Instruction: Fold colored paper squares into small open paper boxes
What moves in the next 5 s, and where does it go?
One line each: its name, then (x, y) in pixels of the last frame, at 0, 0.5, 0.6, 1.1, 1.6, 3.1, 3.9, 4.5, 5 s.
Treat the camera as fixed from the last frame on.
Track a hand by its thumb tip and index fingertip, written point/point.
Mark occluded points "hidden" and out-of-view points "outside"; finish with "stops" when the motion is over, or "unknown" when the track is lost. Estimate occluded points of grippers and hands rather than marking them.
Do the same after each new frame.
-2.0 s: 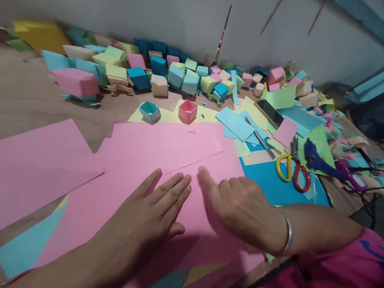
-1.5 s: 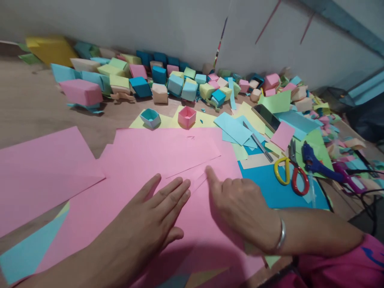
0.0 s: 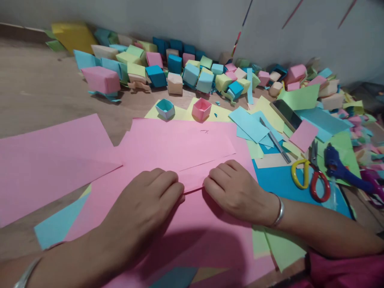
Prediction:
narrow folded pink paper strip: (193, 187) (192, 185) (193, 185) (190, 190) (194, 197) (199, 200) (182, 163) (192, 135) (198, 143)
left hand: (179, 196)/(175, 205) (177, 192)/(174, 201) (178, 191)/(178, 193) (179, 191)/(179, 197) (186, 201)/(180, 210) (180, 202)/(186, 205) (159, 152)/(154, 160) (220, 156)/(210, 156) (226, 174)/(213, 170)
right hand: (214, 186)/(214, 192) (209, 179)/(207, 181) (208, 180)/(207, 181) (210, 188)/(202, 190) (207, 198)/(209, 204) (213, 194)/(214, 200) (206, 180)/(203, 181) (213, 161)/(218, 173) (213, 166)/(212, 176)

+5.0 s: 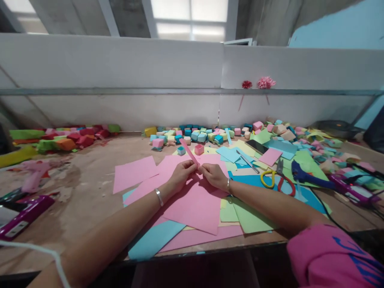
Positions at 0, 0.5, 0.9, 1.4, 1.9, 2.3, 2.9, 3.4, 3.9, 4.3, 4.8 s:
narrow folded pink paper strip: (190, 154) (189, 154) (197, 151) (193, 154) (199, 149) (197, 151) (196, 152) (191, 154) (198, 152) (199, 153) (201, 147)
right hand: (199, 167)/(201, 176) (201, 169)/(197, 169) (199, 170)/(199, 172) (198, 169)/(201, 170) (200, 167)/(203, 168) (201, 169)/(199, 165) (203, 170)/(201, 171) (202, 170)/(202, 170) (202, 169)/(204, 165) (201, 171)/(202, 170) (203, 164)/(206, 164)

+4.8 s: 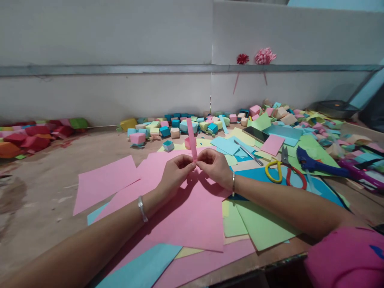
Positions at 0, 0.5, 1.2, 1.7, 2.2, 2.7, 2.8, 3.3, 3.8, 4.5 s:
narrow folded pink paper strip: (192, 140) (189, 144) (188, 147) (190, 161) (189, 146) (191, 150) (191, 151) (194, 150) (191, 148) (190, 161)
right hand: (196, 163)/(199, 162) (196, 164)/(189, 163) (195, 164)/(189, 163) (196, 162)/(192, 163) (199, 163)/(191, 166) (197, 165)/(197, 162) (196, 165)/(195, 163) (196, 165)/(195, 166) stops

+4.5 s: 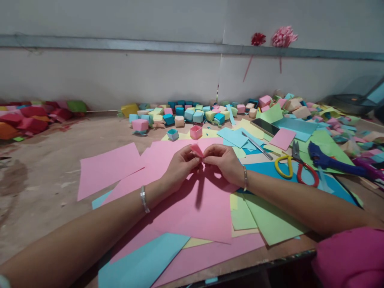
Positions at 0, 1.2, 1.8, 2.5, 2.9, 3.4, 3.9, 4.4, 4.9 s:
narrow folded pink paper strip: (198, 151) (194, 180) (203, 179) (204, 180) (200, 163) (204, 143) (199, 144) (203, 143) (204, 160)

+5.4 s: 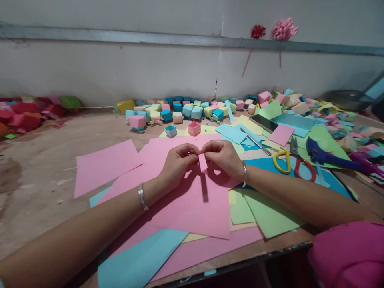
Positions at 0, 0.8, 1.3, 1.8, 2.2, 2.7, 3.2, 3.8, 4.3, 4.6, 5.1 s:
narrow folded pink paper strip: (203, 162) (203, 172) (198, 155) (201, 144) (198, 142) (198, 145) (202, 158) (204, 166) (202, 164) (203, 168) (201, 160)
left hand: (200, 159)/(199, 154) (205, 155)/(195, 154) (201, 151)/(191, 153) (202, 151)/(192, 153) (204, 153)/(195, 150) (203, 159)/(199, 155) (205, 159)/(199, 155) (202, 159)/(201, 155) (204, 156)/(194, 152) (205, 158)/(196, 155) (202, 152)/(194, 152)

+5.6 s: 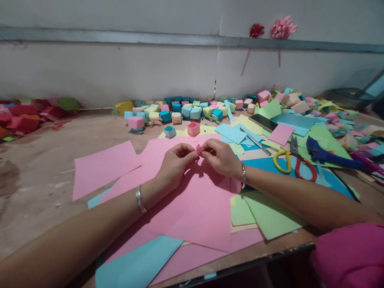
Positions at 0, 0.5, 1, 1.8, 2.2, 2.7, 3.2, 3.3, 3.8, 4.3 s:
narrow folded pink paper strip: (199, 150) (200, 147) (198, 148) (201, 158) (202, 159) (204, 163) (200, 157) (200, 155) stops
left hand: (201, 152)/(194, 154) (201, 153)/(195, 154) (203, 154)/(197, 153) (203, 158)/(198, 153) (204, 156)/(200, 155) (208, 161)/(196, 157) (202, 153)/(198, 152) (202, 153)/(199, 152) (204, 153)/(200, 152) (205, 159)/(199, 156)

